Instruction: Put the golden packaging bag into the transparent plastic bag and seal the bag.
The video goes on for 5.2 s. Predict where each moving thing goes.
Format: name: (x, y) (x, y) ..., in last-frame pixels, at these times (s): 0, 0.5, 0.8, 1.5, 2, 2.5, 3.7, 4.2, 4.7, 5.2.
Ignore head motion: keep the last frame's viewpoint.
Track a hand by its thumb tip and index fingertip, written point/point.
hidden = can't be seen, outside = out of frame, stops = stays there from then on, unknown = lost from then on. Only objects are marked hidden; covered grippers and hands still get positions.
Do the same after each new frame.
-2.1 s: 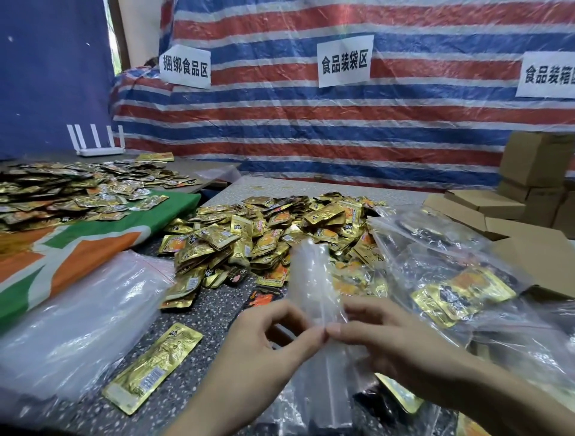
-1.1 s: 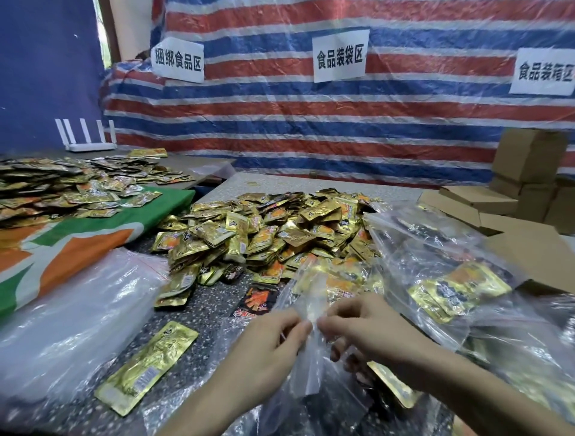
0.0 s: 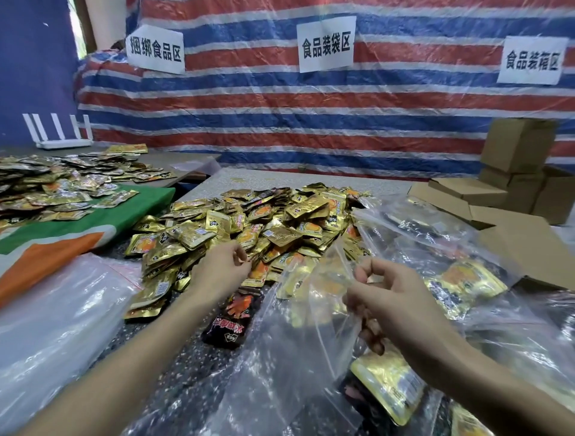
transparent zip bag: (292, 351) (303, 330) (290, 338) (266, 369) (277, 369) (286, 329) (293, 307) (310, 307) (323, 311) (310, 344)
bundle of golden snack packets: (217, 228) (217, 228) (239, 231) (256, 235) (276, 286) (275, 345) (272, 326) (290, 330) (302, 332) (297, 376)
bundle of golden snack packets: hidden hidden hidden hidden hidden hidden (221, 227) (221, 227) (243, 233) (226, 204)
left hand: (252, 259)/(248, 261) (233, 257)/(238, 244) (233, 229)/(236, 229) (204, 194)/(211, 214) (274, 241)/(259, 253) (288, 240)/(246, 283) (219, 244)/(200, 232) (227, 255)/(217, 238) (230, 249)/(230, 228) (213, 193)/(193, 164)
right hand: (344, 302)/(359, 298) (330, 292)/(342, 291) (324, 290)/(334, 286) (304, 285)/(319, 284) (298, 274)/(313, 271) (337, 247)/(351, 249) (342, 284)/(345, 271) (345, 276)/(356, 266) (361, 276)/(369, 266) (365, 278)/(361, 270)

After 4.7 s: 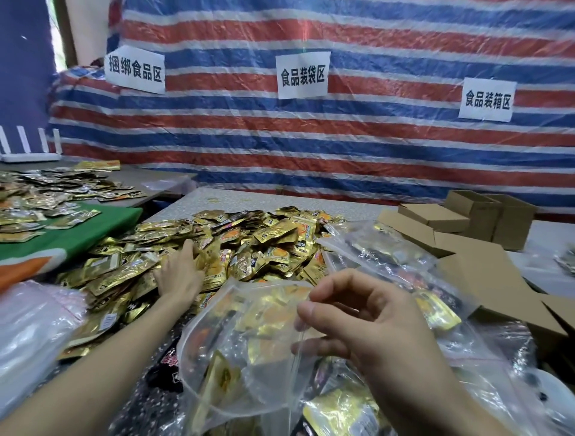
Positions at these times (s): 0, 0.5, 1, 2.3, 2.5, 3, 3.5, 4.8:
transparent zip bag: (247, 364) (227, 405) (211, 433) (234, 378) (214, 392) (206, 396) (218, 409) outside
bundle of golden snack packets: (217, 391) outside outside (215, 423) (197, 435) outside outside outside
bundle of golden snack packets: (207, 259) (173, 234) (204, 296) (238, 371) (232, 398) (214, 389) (230, 393) (201, 421)
left hand: (192, 276)/(193, 254) (155, 223)/(139, 192) (210, 276)/(190, 216) (253, 260)/(262, 285) (239, 276)/(247, 306) (183, 301)/(182, 307) (140, 310)/(159, 274) (158, 318)/(115, 298)
right hand: (292, 322)/(301, 311) (291, 327)/(292, 316) (264, 321)/(276, 316) (290, 279)/(277, 303) (263, 368)/(283, 336) (307, 333)/(295, 339) (308, 327)/(292, 298) (146, 323)/(158, 311)

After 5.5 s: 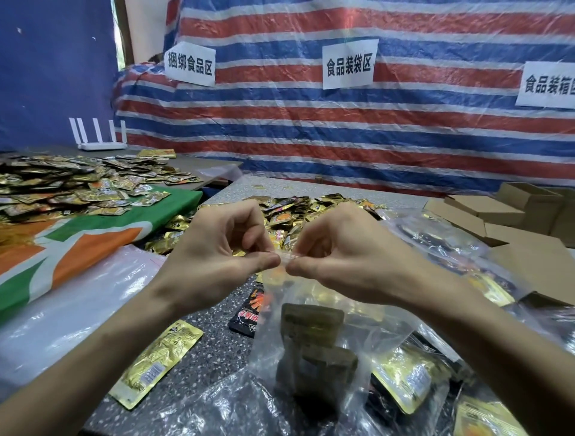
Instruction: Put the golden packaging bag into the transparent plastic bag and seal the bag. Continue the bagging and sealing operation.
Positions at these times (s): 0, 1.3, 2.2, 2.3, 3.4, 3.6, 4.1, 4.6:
transparent zip bag: (323, 342) (339, 331) (351, 273) (382, 230) (437, 232) (440, 234) (461, 241) (461, 241)
bundle of golden snack packets: (322, 373) (336, 367) (361, 305) (380, 260) hidden hidden hidden hidden
bundle of golden snack packets: (311, 328) (320, 320) (335, 276) (361, 226) (442, 234) (439, 236) (447, 236) (447, 236)
transparent zip bag: (229, 406) (229, 406) (229, 406) (229, 406) (229, 406) (229, 406) (305, 392) (264, 370)
left hand: (280, 262)/(250, 251) (280, 244)/(279, 245) (315, 230)/(304, 213) (317, 229)/(307, 211) (321, 281)/(328, 276) (321, 297)/(328, 290) (286, 373)/(280, 355) (250, 321)/(261, 318)
right hand: (281, 260)/(294, 269) (415, 295)/(422, 305) (382, 302)/(371, 276) (408, 263)/(401, 232) (462, 245)/(461, 231) (466, 233)/(467, 209) (350, 315)/(331, 300) (324, 325)/(319, 319)

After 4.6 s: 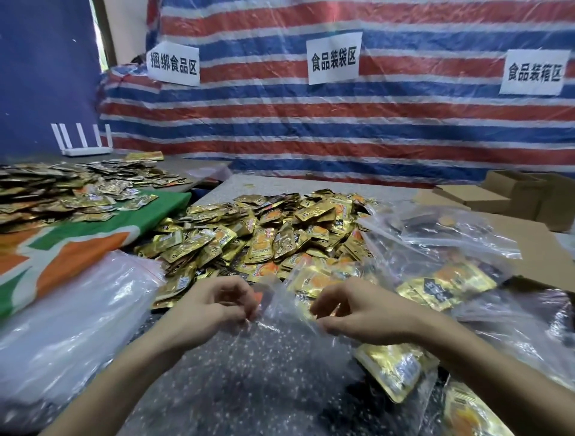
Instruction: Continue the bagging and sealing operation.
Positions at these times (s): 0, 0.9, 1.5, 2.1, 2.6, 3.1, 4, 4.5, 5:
transparent zip bag: (252, 369) (301, 355) (272, 352) (274, 326) (316, 311) (327, 335) (304, 346) (297, 334) (296, 315)
bundle of golden snack packets: (189, 245) (189, 245) (189, 245) (189, 245) (191, 242) (215, 226) (292, 290) (289, 306) (286, 337)
left hand: (238, 320)/(248, 317) (332, 331)/(306, 341) (245, 307)/(250, 312) (249, 259)/(241, 263) (213, 254)/(205, 250) (192, 214)/(199, 226) (286, 251)/(272, 283) (297, 276)/(284, 299) (270, 246)/(271, 257)
right hand: (312, 321)/(308, 315) (299, 329)/(310, 338) (352, 317)/(317, 307) (334, 317)/(324, 325) (340, 316)/(341, 327) (346, 314)/(354, 318) (323, 334)/(313, 335) (334, 302)/(321, 303) (337, 299)/(330, 301)

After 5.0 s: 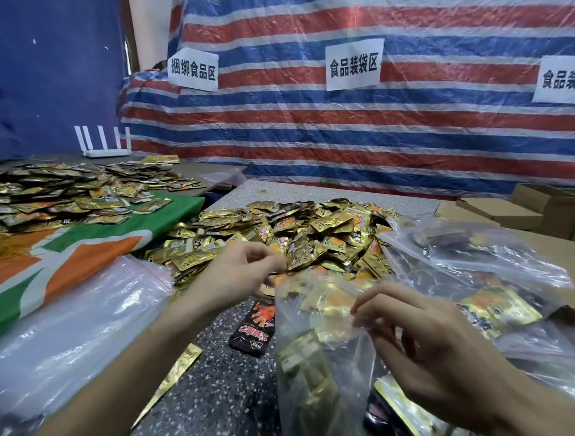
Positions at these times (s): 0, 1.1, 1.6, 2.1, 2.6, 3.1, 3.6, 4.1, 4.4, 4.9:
transparent zip bag: (323, 360) (325, 346) (327, 362) (327, 388) (327, 391) (327, 394) (372, 386) (366, 380) (352, 381) (363, 377)
bundle of golden snack packets: (308, 382) (313, 365) (317, 389) (321, 401) (320, 406) (324, 422) outside outside outside outside
bundle of golden snack packets: (198, 258) (217, 224) (273, 244) (297, 285) (304, 284) (317, 309) (376, 398) (368, 381) (354, 373) (368, 376)
left hand: (286, 262)/(287, 274) (225, 213)/(220, 219) (267, 271)/(267, 258) (291, 285)/(283, 260) (310, 286)/(305, 270) (353, 312)/(315, 290) (353, 349)/(327, 362) (327, 311)/(321, 312) (301, 291)/(305, 301) (297, 286)/(298, 276)
right hand: (365, 331)/(357, 333) (376, 321)/(366, 327) (376, 336)/(363, 336) (379, 335)/(370, 341) (389, 334)/(374, 343) (376, 329)/(362, 337) (394, 320)/(386, 317) (424, 347)/(455, 343) (434, 353)/(444, 342) (468, 336)/(451, 307)

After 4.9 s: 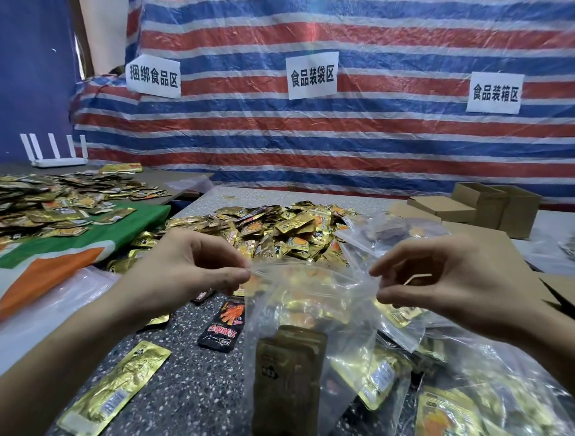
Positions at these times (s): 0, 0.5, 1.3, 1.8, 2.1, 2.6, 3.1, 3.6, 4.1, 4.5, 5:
transparent zip bag: (305, 346) (307, 347) (301, 361) (304, 363) (302, 364) (297, 364) (287, 366) (277, 354) (285, 351) (295, 374) (291, 361)
bundle of golden snack packets: (283, 387) (281, 385) (279, 388) (261, 389) (263, 389) (258, 391) (254, 392) (251, 393) (255, 392) (266, 396) (267, 392)
bundle of golden snack packets: (304, 340) (305, 342) (294, 346) (288, 358) (291, 359) (282, 360) (281, 359) (275, 354) (282, 353) (302, 374) (289, 353)
left hand: (250, 276)/(252, 269) (256, 279)/(250, 279) (267, 299)/(265, 298) (259, 293)/(256, 301) (270, 296)/(265, 312) (275, 294)/(265, 313) (282, 301)/(268, 312) (246, 289)/(237, 304) (250, 282)/(244, 290) (335, 310)/(336, 293) (327, 296)/(320, 294)
right hand: (384, 304)/(372, 283) (375, 301)/(370, 275) (269, 296)/(269, 300) (261, 295)/(268, 304) (266, 298)/(270, 302) (276, 311)/(280, 316) (293, 303)/(296, 308) (331, 312)/(337, 314) (352, 304)/(355, 302) (336, 304)/(338, 306) (340, 293)/(347, 299)

